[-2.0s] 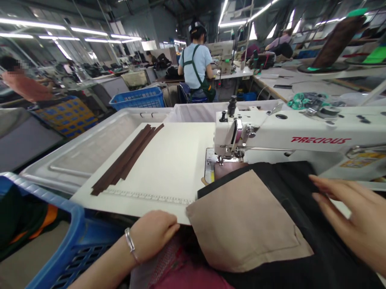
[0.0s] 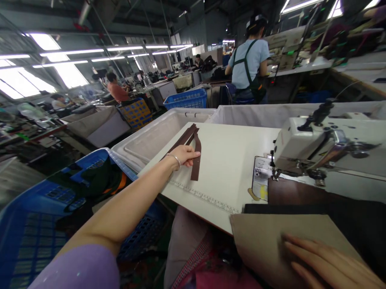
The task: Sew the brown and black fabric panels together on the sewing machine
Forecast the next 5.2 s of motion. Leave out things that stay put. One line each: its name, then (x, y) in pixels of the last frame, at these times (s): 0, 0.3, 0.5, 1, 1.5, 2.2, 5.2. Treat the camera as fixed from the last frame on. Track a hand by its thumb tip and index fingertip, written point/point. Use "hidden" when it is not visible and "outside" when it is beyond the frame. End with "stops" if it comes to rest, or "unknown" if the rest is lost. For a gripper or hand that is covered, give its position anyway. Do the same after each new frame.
brown fabric strip: (197, 159) (222, 179) (250, 217) (255, 230) (274, 230) (277, 229) hidden
brown, black and tan fabric panel: (314, 229) (314, 229) (314, 229) (358, 263) (351, 249) (345, 242) outside
left hand: (200, 154)/(194, 159) (229, 174)/(218, 178) (245, 201)/(244, 203) (255, 183)/(265, 178) (272, 204)/(282, 198) (273, 201)/(280, 194) unknown

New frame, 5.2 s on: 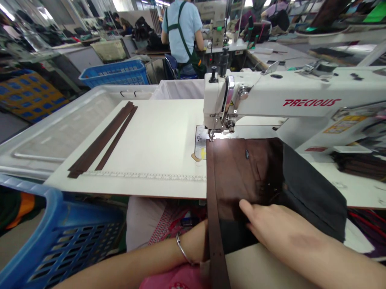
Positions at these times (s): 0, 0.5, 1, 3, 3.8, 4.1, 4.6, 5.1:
brown fabric strip: hidden (214, 210) hidden (213, 182) (219, 173) (218, 166) (206, 165) (206, 165)
brown, black and tan fabric panel: (265, 209) (264, 212) (266, 211) (256, 179) (254, 165) (254, 164) (255, 179) (250, 192)
right hand: (257, 218)/(245, 215) (272, 220)/(251, 195) (273, 222)/(245, 202) (241, 214)/(224, 204) (237, 178)/(222, 173) (234, 171)/(220, 166) (232, 174)/(220, 176) (229, 172)/(227, 178)

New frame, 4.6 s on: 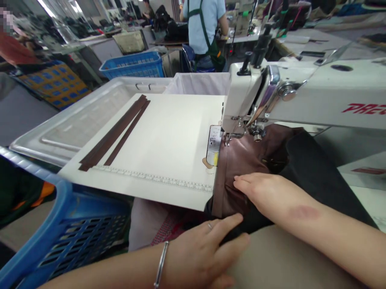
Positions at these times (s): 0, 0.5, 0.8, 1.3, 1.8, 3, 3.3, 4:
brown fabric strip: (221, 178) (221, 178) (221, 178) (222, 174) (220, 171) (221, 159) (221, 159) (220, 169)
brown, black and tan fabric panel: (280, 201) (273, 220) (261, 215) (266, 212) (241, 212) (232, 197) (238, 193) (241, 199)
left hand: outside/(251, 248) (195, 244)/(186, 248) (173, 186)/(176, 190) (263, 237)/(266, 217) (187, 239)/(180, 225) unknown
right hand: (249, 189)/(234, 188) (245, 185)/(242, 192) (247, 188)/(238, 187) (224, 186)/(228, 186) (235, 191)/(230, 193) (245, 190)/(227, 181) (231, 193)/(224, 191) (241, 194)/(228, 188)

